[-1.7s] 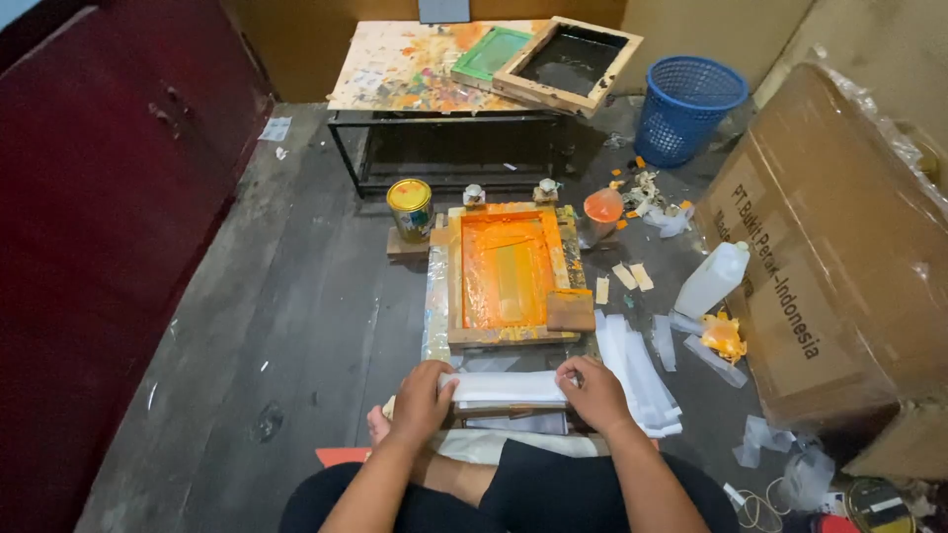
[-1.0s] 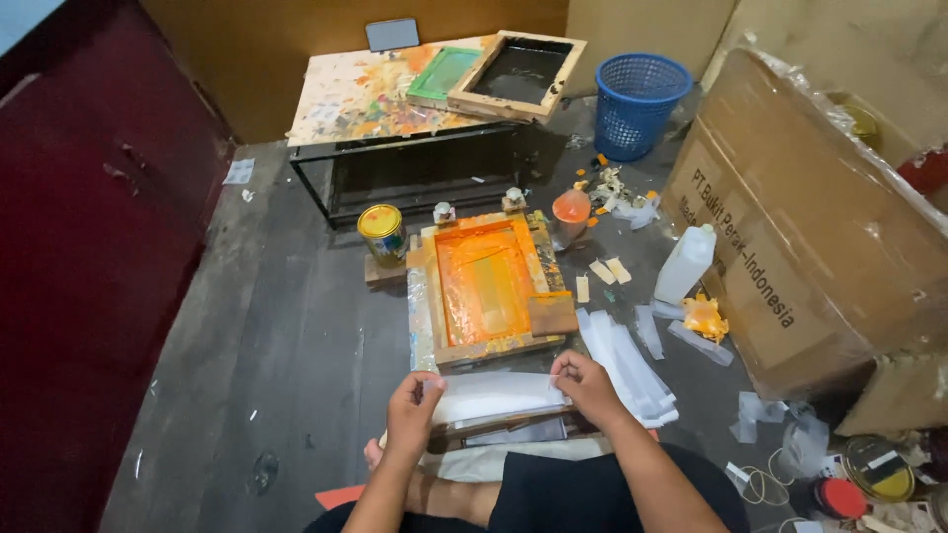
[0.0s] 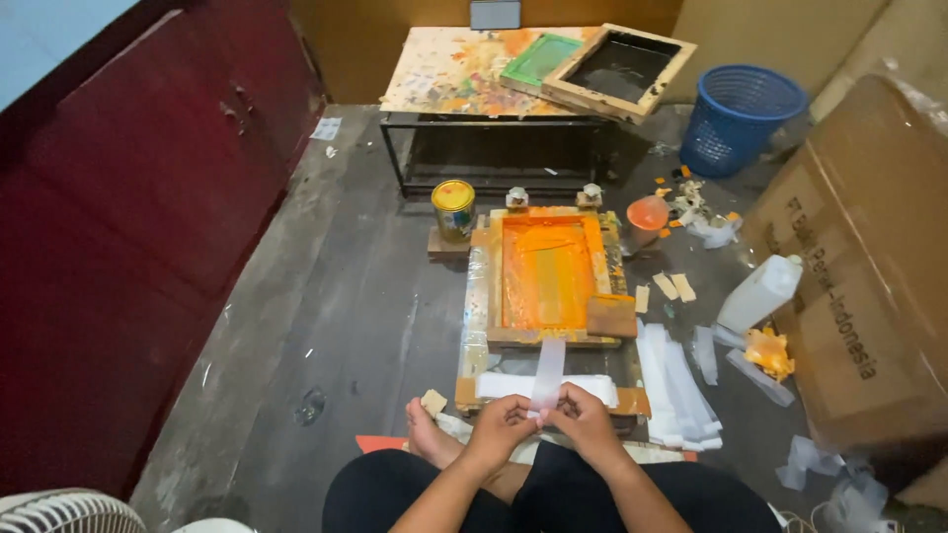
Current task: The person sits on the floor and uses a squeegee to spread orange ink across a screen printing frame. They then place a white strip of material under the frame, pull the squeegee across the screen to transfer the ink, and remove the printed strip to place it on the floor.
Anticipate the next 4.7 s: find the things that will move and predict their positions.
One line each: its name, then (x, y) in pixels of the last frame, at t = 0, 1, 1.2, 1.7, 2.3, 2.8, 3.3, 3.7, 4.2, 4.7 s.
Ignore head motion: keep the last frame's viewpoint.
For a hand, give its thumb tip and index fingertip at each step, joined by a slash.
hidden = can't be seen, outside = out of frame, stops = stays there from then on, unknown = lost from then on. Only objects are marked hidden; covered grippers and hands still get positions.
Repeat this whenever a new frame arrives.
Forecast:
translucent white strip: (550, 373) (569, 363) (571, 365) (568, 367) (570, 359) (582, 351) (578, 369) (567, 362) (568, 351) (571, 353)
left hand: (546, 418)/(543, 413) (545, 428)/(545, 424) (544, 426)/(545, 421) (540, 427)/(538, 414) (526, 404)/(531, 397) (515, 390)/(524, 375) (512, 402)/(525, 383) (518, 393)/(518, 370) (523, 400)/(518, 371) (528, 404)/(524, 373)
right hand: (541, 412)/(547, 410) (578, 357)/(576, 348) (582, 350)/(585, 345) (597, 322)/(595, 321) (605, 329)/(608, 318) (607, 343)/(633, 309) (616, 359)/(630, 341) (614, 342)/(613, 337) (542, 383)/(560, 342) (534, 397)/(548, 349)

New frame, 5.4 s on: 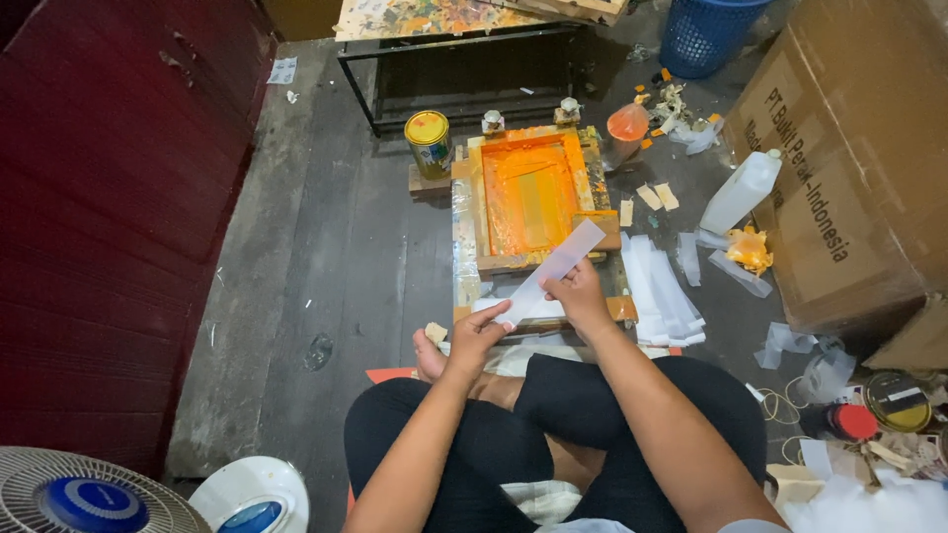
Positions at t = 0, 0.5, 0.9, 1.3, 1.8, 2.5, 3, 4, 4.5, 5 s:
translucent white strip: (550, 274) (554, 277) (553, 281) (549, 278) (511, 325) (530, 284) (530, 228) (531, 225) (529, 221) (541, 244)
wooden screen printing frame with orange ink: (532, 197) (532, 197) (532, 197) (532, 197) (533, 196) (529, 182) (528, 158) (521, 150) (518, 150) (529, 173)
wooden squeegee: (601, 230) (601, 230) (601, 230) (601, 230) (596, 224) (596, 200) (599, 154) (590, 133) (590, 136) (599, 170)
left hand: (507, 328)/(503, 303) (509, 327)/(504, 300) (506, 327)/(503, 298) (499, 330)/(498, 302) (490, 358)/(487, 336) (501, 349)/(495, 327) (526, 284)/(514, 270) (538, 265)/(525, 263) (535, 264)/(520, 261) (505, 295)/(486, 268)
right hand: (543, 283)/(554, 256) (566, 260)/(581, 240) (595, 244)/(604, 234) (603, 238)/(602, 232) (572, 267)/(577, 223) (575, 241)/(575, 217) (570, 193)/(564, 179) (567, 165)/(564, 151) (566, 166)/(564, 150) (572, 210)/(570, 192)

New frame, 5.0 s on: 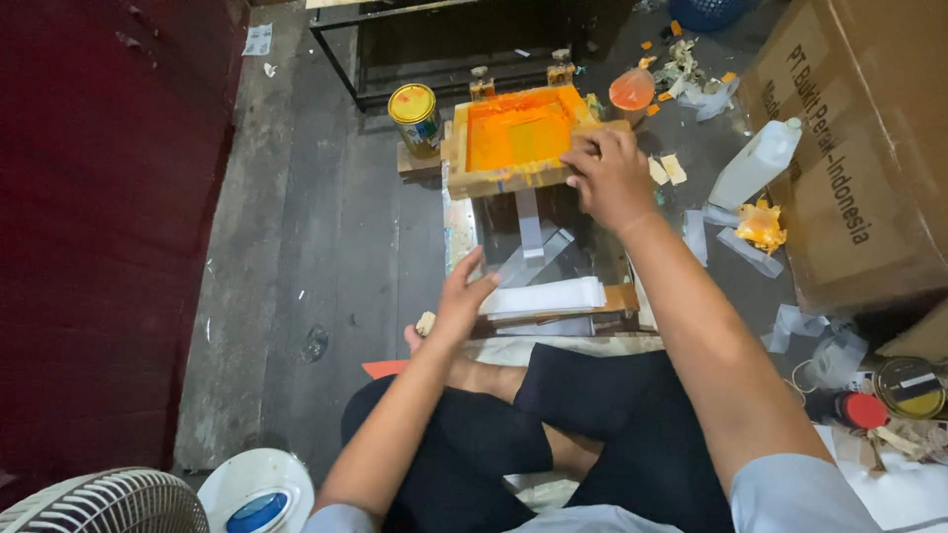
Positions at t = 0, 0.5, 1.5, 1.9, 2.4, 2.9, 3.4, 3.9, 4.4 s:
wooden screen printing frame with orange ink: (523, 138) (527, 155) (519, 167) stops
wooden squeegee: (600, 136) (607, 179) (591, 190) (588, 192) (582, 200) (584, 201) (584, 201) (584, 194) (572, 143)
left hand: (498, 278)/(478, 247) (463, 285)/(455, 260) (557, 295)/(550, 259) (509, 276)/(499, 260) (525, 314)/(512, 268) (517, 323)/(516, 281) (509, 312)/(514, 280) stops
right hand: (572, 180)/(569, 160) (576, 226)/(574, 206) (589, 239)/(571, 222) (586, 231)/(567, 215) (580, 230)/(575, 208) (574, 230)/(586, 197) (574, 228)/(584, 196) (575, 221)/(588, 187) (577, 162)/(581, 148)

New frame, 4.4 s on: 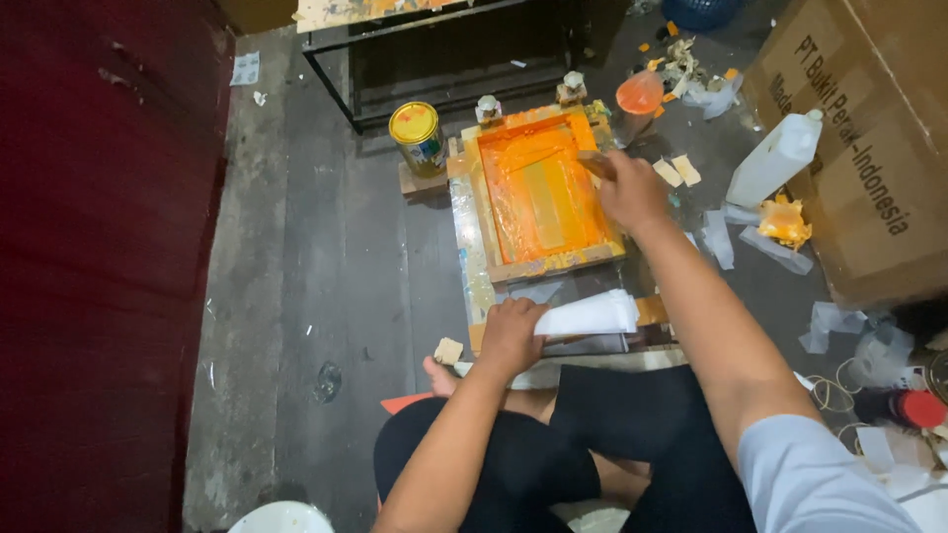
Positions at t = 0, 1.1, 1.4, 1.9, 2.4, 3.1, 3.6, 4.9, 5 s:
wooden squeegee: (598, 166) (537, 189) (549, 228) (551, 223) (533, 181) (551, 240) (533, 176) stops
right hand: (605, 184)/(607, 170) (547, 206)/(530, 186) (561, 242)/(542, 221) (561, 225)/(547, 225) (541, 199)/(523, 177) (559, 253)/(545, 243) (539, 201)/(525, 177) (538, 207)/(528, 178) (532, 204)/(527, 187)

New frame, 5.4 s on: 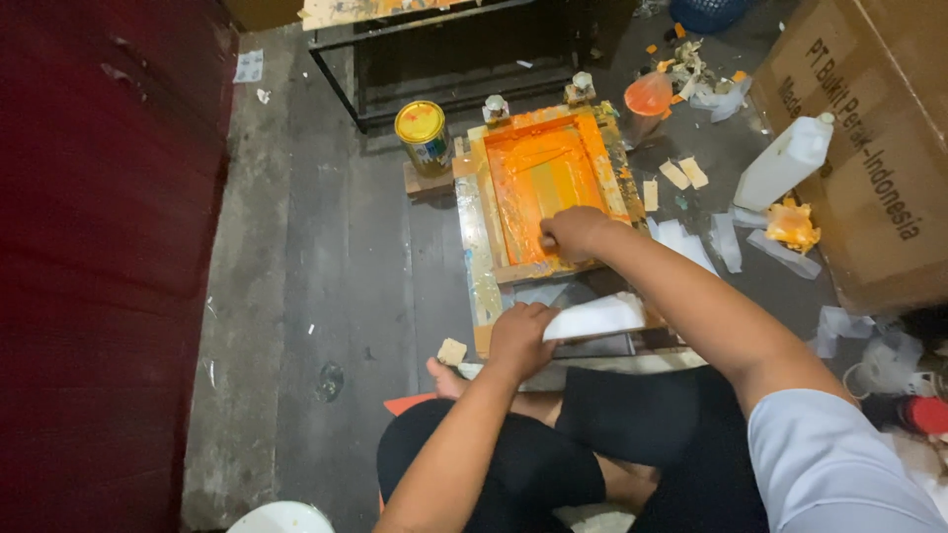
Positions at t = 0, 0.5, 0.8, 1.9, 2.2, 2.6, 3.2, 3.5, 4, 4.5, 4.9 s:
translucent white strip: hidden hidden hidden hidden hidden hidden hidden hidden (572, 265) (565, 241) (557, 241)
wooden screen printing frame with orange ink: (547, 191) (547, 191) (547, 191) (547, 191) (547, 191) (547, 191) (547, 191) (550, 189) (555, 177) (559, 164) (559, 164)
wooden squeegee: (557, 240) (550, 181) (544, 182) (638, 233) (630, 237) (625, 237) (625, 232) (623, 228) (634, 209) (645, 178) (642, 174)
left hand: (557, 339)/(558, 312) (560, 333)/(560, 307) (560, 339)/(563, 306) (566, 345)/(556, 302) (573, 348)/(558, 302) (570, 341)/(556, 303) (555, 322)/(542, 299) (555, 325)/(542, 303) (559, 324)/(548, 304) (569, 288)/(569, 263) (561, 291)/(565, 271)
right hand: (567, 252)/(556, 246) (552, 196)/(547, 187) (549, 213)/(536, 183) (644, 250)/(623, 226) (619, 250)/(611, 235) (612, 259)/(605, 241) (609, 258)/(597, 238) (601, 264)/(593, 238) (611, 242)/(611, 226) (618, 215)/(626, 187) (614, 214)/(624, 186)

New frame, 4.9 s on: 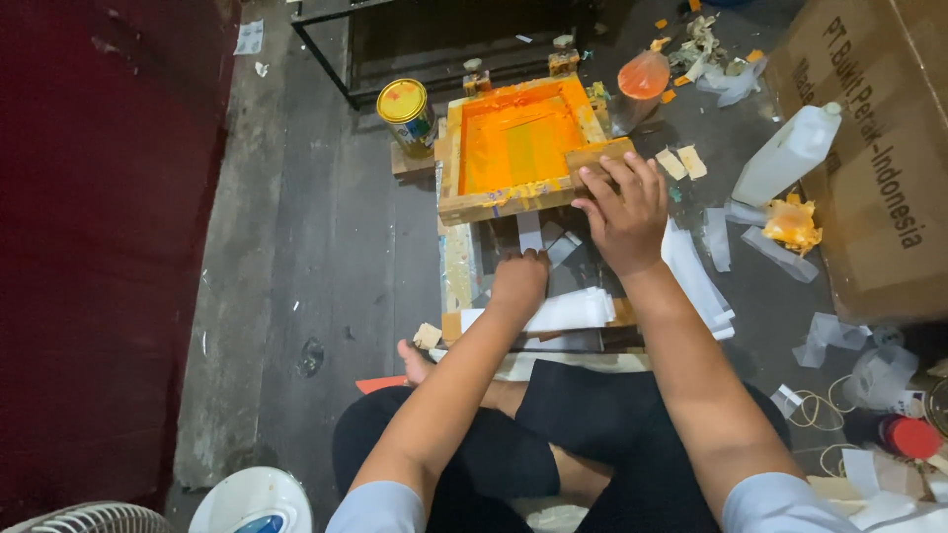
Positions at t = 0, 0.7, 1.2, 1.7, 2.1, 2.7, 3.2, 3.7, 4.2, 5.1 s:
translucent white strip: (529, 227) (525, 272) (512, 244) (503, 248) (522, 258) (539, 256) (551, 261) (552, 265) (559, 258) (546, 238)
wooden screen printing frame with orange ink: (523, 147) (526, 150) (533, 166) (528, 174) stops
wooden squeegee: (597, 160) (602, 176) (597, 217) (603, 227) stops
left hand: (531, 279)/(538, 258) (477, 293)/(483, 281) (462, 288)/(457, 273) (483, 283)/(474, 277) (505, 296)/(498, 285) (508, 298)/(506, 295) (509, 304)/(509, 302) (504, 301)/(516, 294) (509, 309)/(510, 296) (504, 296)/(500, 287)
right hand: (573, 201)/(583, 172) (579, 211)/(585, 185) (586, 240)/(579, 215) (540, 269)/(537, 253) (515, 296)/(519, 282) (536, 273)/(540, 271) (583, 236)/(587, 238) (589, 233)/(587, 227) (602, 226)/(585, 215) (514, 296)/(524, 262)

